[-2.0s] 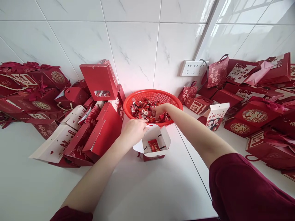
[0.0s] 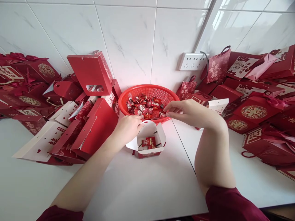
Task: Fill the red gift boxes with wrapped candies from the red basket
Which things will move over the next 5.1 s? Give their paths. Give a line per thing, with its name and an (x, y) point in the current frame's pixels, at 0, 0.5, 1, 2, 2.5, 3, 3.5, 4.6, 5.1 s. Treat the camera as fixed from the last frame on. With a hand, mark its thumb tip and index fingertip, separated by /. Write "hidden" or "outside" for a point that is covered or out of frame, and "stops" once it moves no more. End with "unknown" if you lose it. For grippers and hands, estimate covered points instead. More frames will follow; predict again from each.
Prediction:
small red gift box with rounded flaps and white interior: (148, 142) (149, 146) (148, 145) (148, 146) (148, 146) (148, 146) (148, 146) (152, 149) (150, 151)
red candy packet with white round label: hidden hidden hidden (144, 106) (150, 131) (150, 119) (150, 112) (155, 154) (155, 154)
left hand: (144, 123)/(143, 126) (142, 128)/(138, 135) (142, 126)/(141, 129) (142, 127)/(139, 133) (138, 127)/(136, 135) (145, 126)/(145, 127) (142, 128)/(137, 133) (149, 143)/(151, 144) (131, 151)/(141, 146)
right hand: (168, 113)/(166, 115) (162, 115)/(162, 118) (160, 113)/(156, 115) (144, 106)/(143, 106) (155, 123)/(153, 128) (160, 116)/(149, 100) (160, 111)/(148, 102) (165, 133)/(159, 126) (163, 152)/(161, 141)

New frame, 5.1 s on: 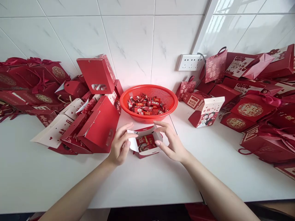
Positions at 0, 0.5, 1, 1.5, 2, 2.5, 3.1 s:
left hand: (128, 141)/(137, 137) (131, 133)/(137, 126) (134, 146)/(134, 129) (145, 155)/(145, 132) (146, 153)/(144, 133) (145, 153)/(147, 135) (138, 152)/(142, 136)
right hand: (156, 142)/(154, 132) (152, 160)/(146, 140) (153, 150)/(148, 145) (153, 149)/(147, 140) (151, 140)/(152, 127) (152, 141)/(149, 136) (165, 135)/(158, 125)

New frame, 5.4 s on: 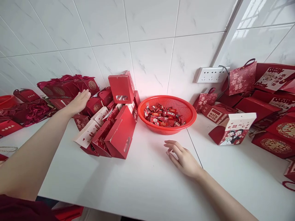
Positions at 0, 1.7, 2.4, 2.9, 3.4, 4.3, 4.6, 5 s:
red and white gift box with cartoon couple: (232, 130) (236, 128) (168, 144) (171, 162) (165, 140) (169, 152) (171, 152) (172, 152)
right hand: (171, 153)/(165, 148) (258, 118)/(261, 112) (182, 130)/(178, 134) (186, 163)/(178, 161) (176, 143)/(170, 148) (179, 136)/(177, 140) (180, 142)/(180, 143) (189, 152)/(173, 136)

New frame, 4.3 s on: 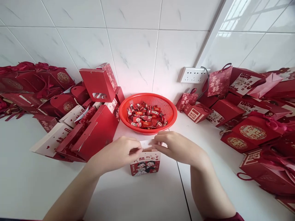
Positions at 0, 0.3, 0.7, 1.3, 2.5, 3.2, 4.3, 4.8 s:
red and white gift box with cartoon couple: (145, 160) (147, 158) (148, 158) (136, 141) (138, 140) (136, 136) (134, 139) (127, 142)
red foil candy packet with gold character: hidden hidden hidden hidden hidden (141, 122) (138, 110) (125, 115)
left hand: (140, 150)/(134, 157) (143, 158)/(136, 158) (144, 166)/(148, 146) (128, 142)/(136, 134) (128, 143)/(134, 143) (130, 140)/(130, 144) (133, 137)/(129, 139) (124, 121)/(130, 122)
right hand: (154, 145)/(153, 149) (155, 151)/(156, 151) (162, 161)/(148, 145) (146, 151)/(139, 137) (143, 127)/(146, 126) (141, 127)/(139, 123) (143, 111)/(141, 110) (138, 112)/(128, 115)

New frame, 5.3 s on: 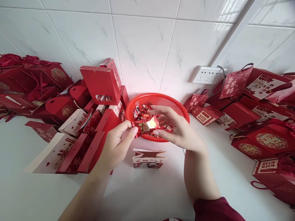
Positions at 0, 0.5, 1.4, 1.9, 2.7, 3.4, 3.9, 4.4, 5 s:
red foil candy packet with gold character: (148, 125) (147, 131) (118, 125) (146, 135) (145, 126) (162, 147) (161, 142) hidden hidden
left hand: (136, 128)/(136, 135) (138, 134)/(137, 132) (137, 130)/(143, 134) (146, 146)/(144, 157) (133, 128)/(137, 142) (142, 155)/(145, 162) (151, 158)/(153, 142) (150, 152)/(152, 154) (148, 152)/(149, 158)
right hand: (155, 132)/(151, 109) (159, 131)/(156, 134) (136, 149)/(139, 153) (152, 127)/(159, 137) (155, 124)/(162, 141) (174, 142)/(175, 152) (170, 139)/(166, 138) (162, 119)/(162, 123) (132, 117)/(132, 113)

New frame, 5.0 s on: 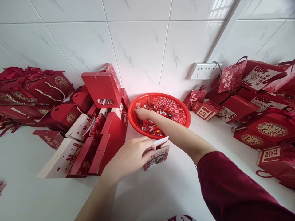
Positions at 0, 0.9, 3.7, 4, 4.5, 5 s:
left hand: (153, 150)/(154, 155) (154, 153)/(155, 156) (141, 128)/(142, 131) stops
right hand: (134, 118)/(134, 114) (143, 110)/(144, 107) unknown

